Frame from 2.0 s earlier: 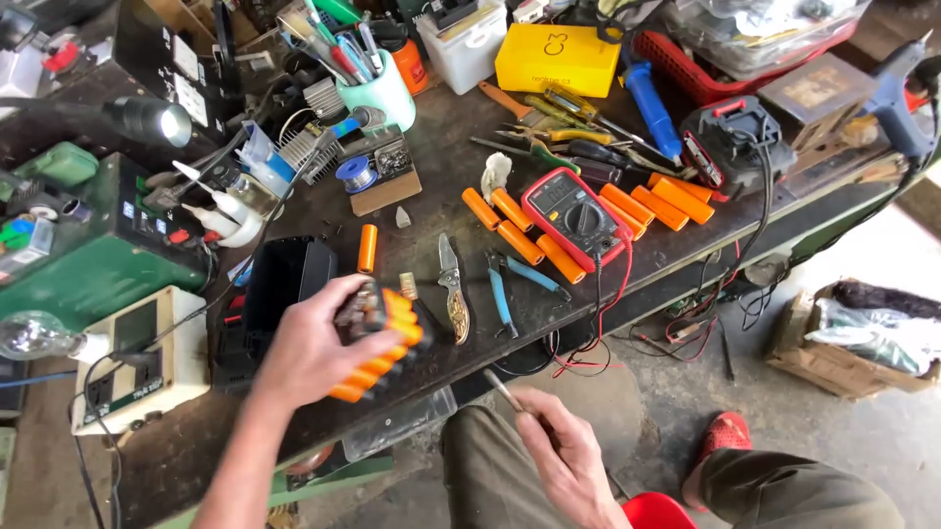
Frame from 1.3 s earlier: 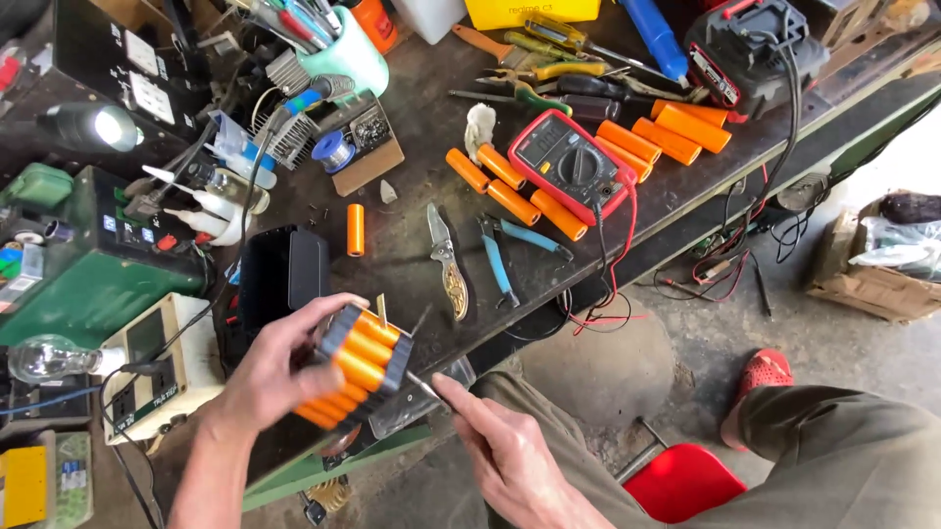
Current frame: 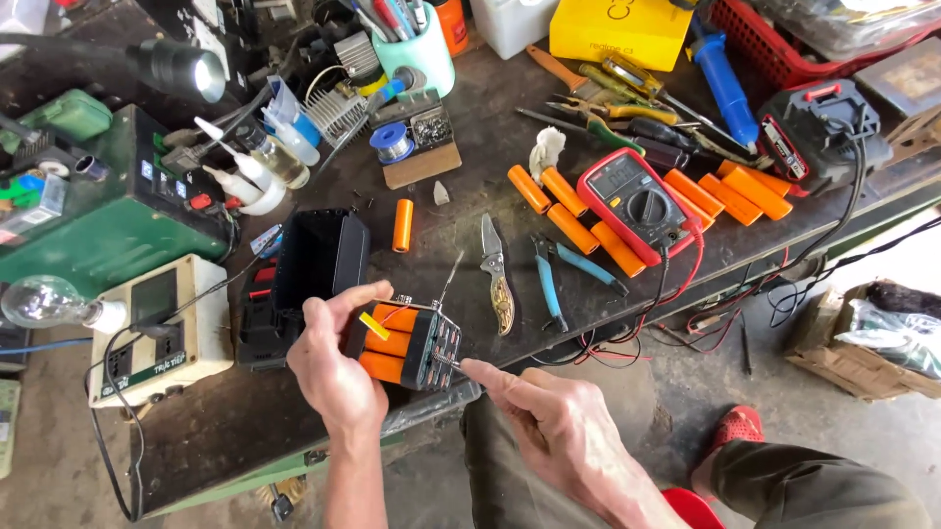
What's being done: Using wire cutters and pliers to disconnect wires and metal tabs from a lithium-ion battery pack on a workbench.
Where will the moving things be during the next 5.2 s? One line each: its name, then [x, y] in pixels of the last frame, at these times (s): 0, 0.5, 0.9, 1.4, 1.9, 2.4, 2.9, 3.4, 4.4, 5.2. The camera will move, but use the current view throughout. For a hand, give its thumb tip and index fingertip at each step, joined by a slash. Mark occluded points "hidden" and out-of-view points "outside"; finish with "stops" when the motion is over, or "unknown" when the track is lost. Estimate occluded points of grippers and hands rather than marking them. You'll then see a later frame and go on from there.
battery pack of orange cells in black holder: [404, 345] [406, 349] [406, 348] [411, 347] [408, 345] [407, 345] [396, 334] [390, 348] [416, 347] [411, 323]
thin metal rod: [473, 373] [461, 374] [455, 372] hidden hidden hidden hidden [523, 327] [529, 333] [507, 265]
left hand: [315, 305]/[379, 289] [323, 294]/[393, 298] [329, 293]/[389, 302] [342, 292]/[388, 298] [344, 291]/[384, 303] [343, 296]/[377, 310] [330, 305]/[374, 294] [401, 386]/[357, 316] [430, 376]/[397, 307] [434, 350]/[395, 322]
right hand: [506, 399]/[470, 362] [510, 402]/[459, 362] [512, 420]/[454, 365] [507, 412]/[441, 352] [506, 412]/[440, 349] [501, 425]/[441, 352] [495, 361]/[449, 323] [521, 346]/[513, 352] [524, 349]/[516, 338] [525, 298]/[511, 260]

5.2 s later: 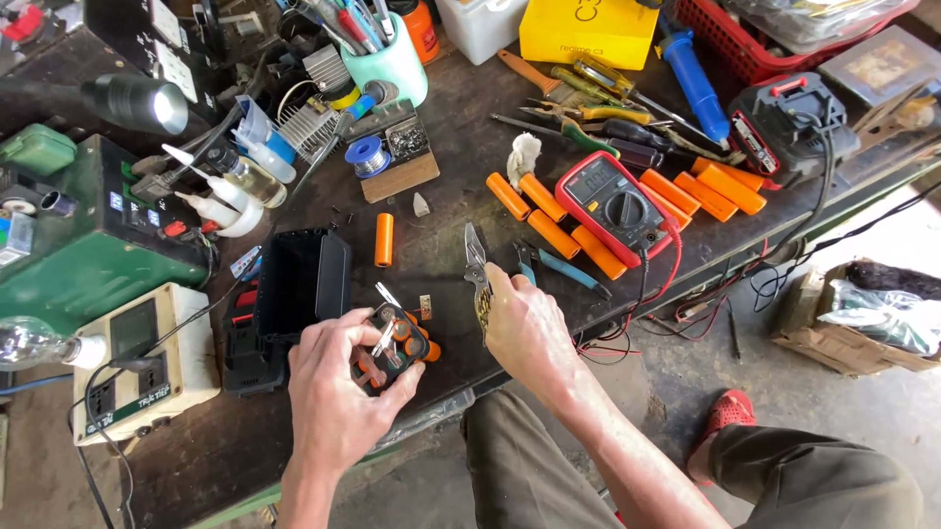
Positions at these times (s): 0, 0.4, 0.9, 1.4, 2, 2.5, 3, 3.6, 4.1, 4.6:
battery pack of orange cells in black holder: [393, 347] [396, 349] [392, 350] [390, 358] [373, 349] [368, 341] [361, 345] [370, 348] [371, 355] [402, 345]
thin metal rod: [487, 279] [483, 272] [471, 273] [478, 251] [496, 240] stops
left hand: [418, 371]/[377, 347] [392, 334]/[380, 357] [381, 335]/[373, 363] [389, 377]/[374, 362] [385, 346]/[382, 349] [390, 344]/[384, 351] [389, 347]/[383, 357] [381, 352]/[384, 364] [380, 349]/[375, 358] [434, 378]/[394, 308]
right hand: [507, 311]/[491, 273] [499, 301]/[488, 268] [489, 305]/[479, 274] [491, 276]/[485, 249] [390, 333]/[391, 333] [394, 313]/[414, 332] [392, 316]/[413, 333] [392, 324]/[402, 325] [393, 327]/[397, 324] [477, 377]/[470, 371]

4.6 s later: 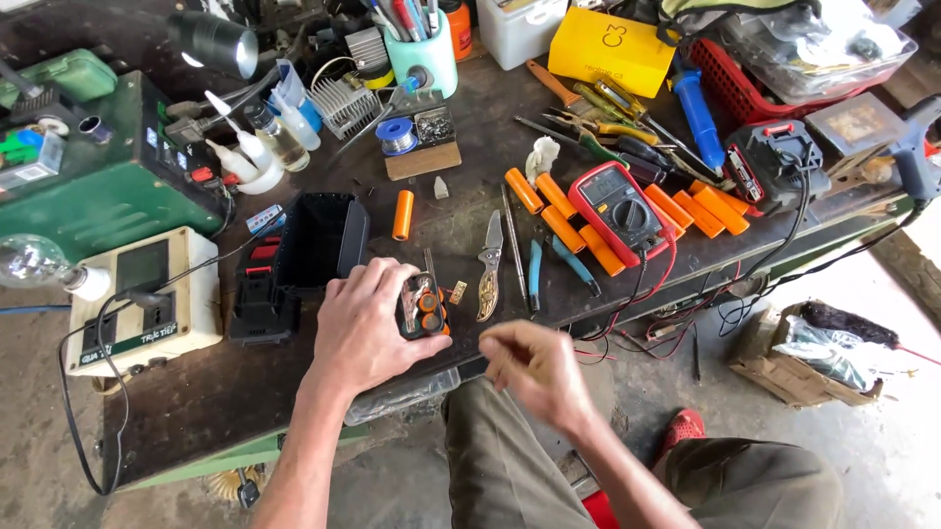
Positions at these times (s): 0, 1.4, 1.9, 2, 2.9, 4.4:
thin metal rod: [513, 242] [484, 313] [518, 293] [509, 291] [463, 345] [446, 329]
left hand: [444, 343]/[414, 275] [412, 341]/[417, 263] [407, 345]/[348, 285] [444, 358]/[357, 323] [434, 347]/[369, 277] [439, 322]/[385, 263]
right hand: [485, 346]/[477, 341] [506, 254]/[511, 249] [486, 332]/[505, 312] [500, 327]/[517, 282] [502, 390]/[477, 337] [481, 368]/[451, 322]

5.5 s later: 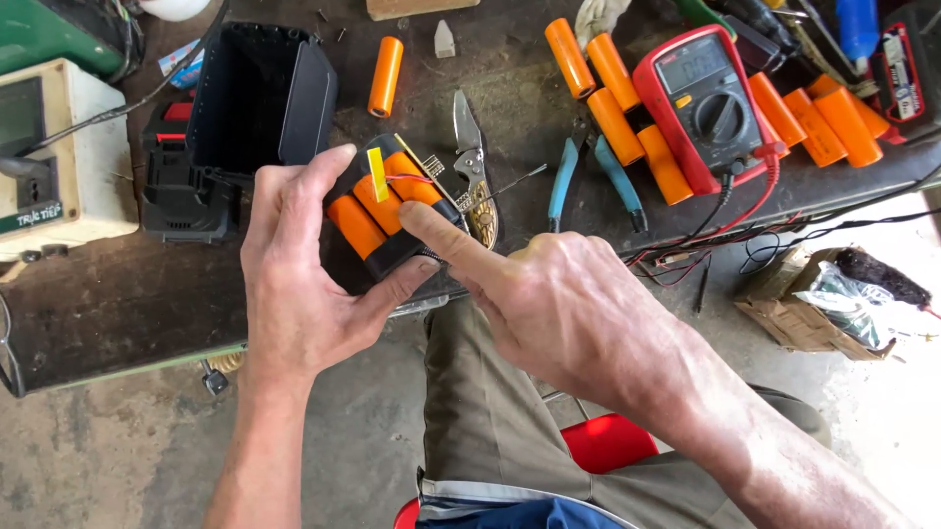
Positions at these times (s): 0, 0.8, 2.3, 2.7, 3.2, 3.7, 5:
battery pack of orange cells in black holder: [393, 210] [385, 203] [350, 257] [371, 246] [386, 248] [376, 247] [390, 249]
thin metal rod: hidden hidden [535, 148] [535, 107] [533, 121] [531, 120] [516, 159]
left hand: [433, 261]/[343, 149] [430, 247]/[329, 156] [437, 300]/[384, 266] [420, 268]/[355, 186] [417, 304]/[404, 222] [395, 295]/[396, 224] [423, 280]/[383, 187]
right hand: [494, 283]/[416, 205] [464, 282]/[423, 207] [538, 169]/[540, 122] [517, 136]/[530, 112] [516, 161]/[522, 147] [520, 164]/[528, 136] [553, 207]/[630, 171]

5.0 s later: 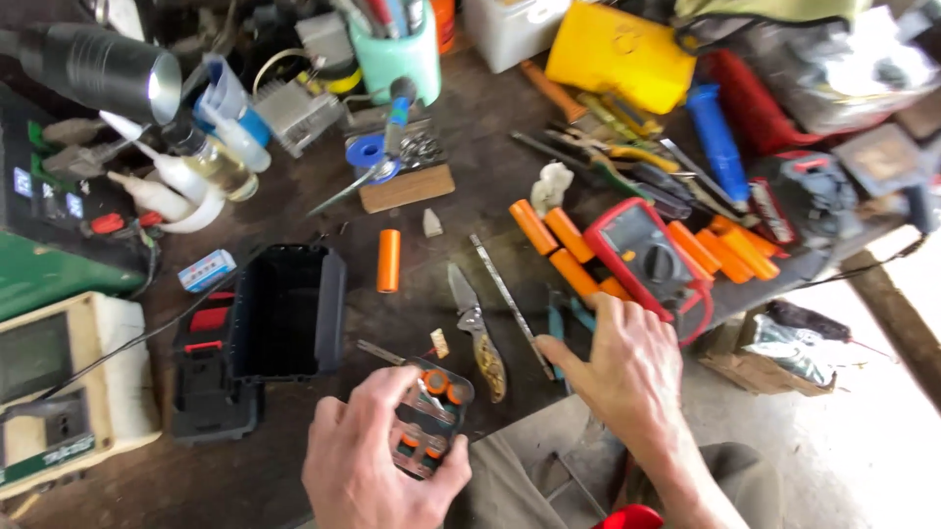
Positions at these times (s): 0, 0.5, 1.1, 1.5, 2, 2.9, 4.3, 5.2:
battery pack of orange cells in black holder: [423, 420] [425, 414] [434, 380] [435, 384] [429, 388] [434, 383] stops
blue-handled wire cutters: [569, 320] [566, 415] [475, 428] [463, 436] [457, 438] [463, 421] [467, 416] [463, 407]
left hand: [455, 441]/[413, 370] [467, 442]/[423, 368] [437, 398]/[443, 334] [470, 408]/[449, 344] [460, 396]/[444, 345] [455, 398]/[440, 346] [455, 402]/[440, 350] [451, 394]/[439, 350]
right hand: [541, 341]/[594, 301] [581, 451]/[542, 377] [483, 450]/[470, 483] [461, 437]/[439, 473] [451, 426]/[433, 459] [453, 424]/[431, 469] [463, 431]/[437, 479] [466, 418]/[443, 471]

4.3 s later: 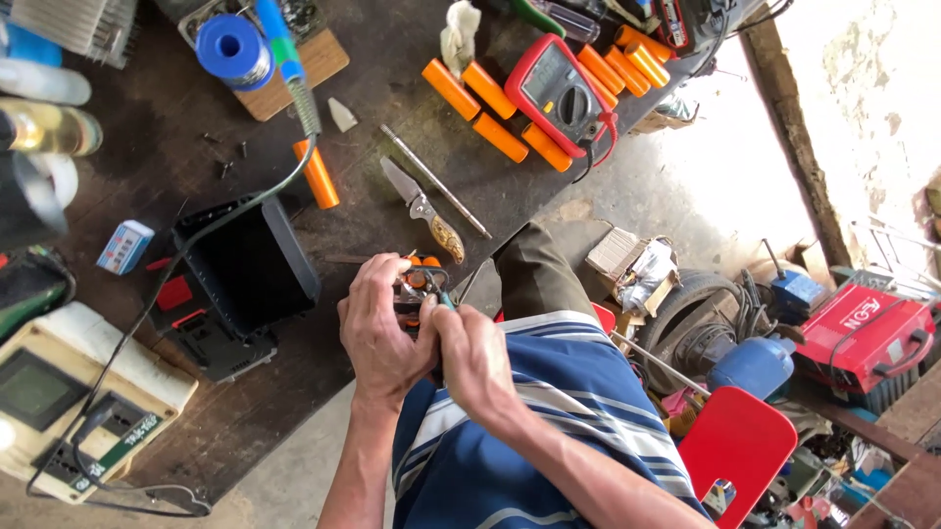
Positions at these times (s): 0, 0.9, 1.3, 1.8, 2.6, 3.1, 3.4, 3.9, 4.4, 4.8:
blue-handled wire cutters: [444, 301] [441, 299] [449, 296] stops
right hand: [444, 310]/[437, 345] [445, 305]/[441, 341] [447, 303]/[455, 338] [448, 301]/[457, 334] [458, 335]/[464, 317] [447, 298]/[459, 323] [451, 295]/[464, 320] [449, 290]/[476, 306] [448, 294]/[469, 317] [449, 293]/[469, 319]

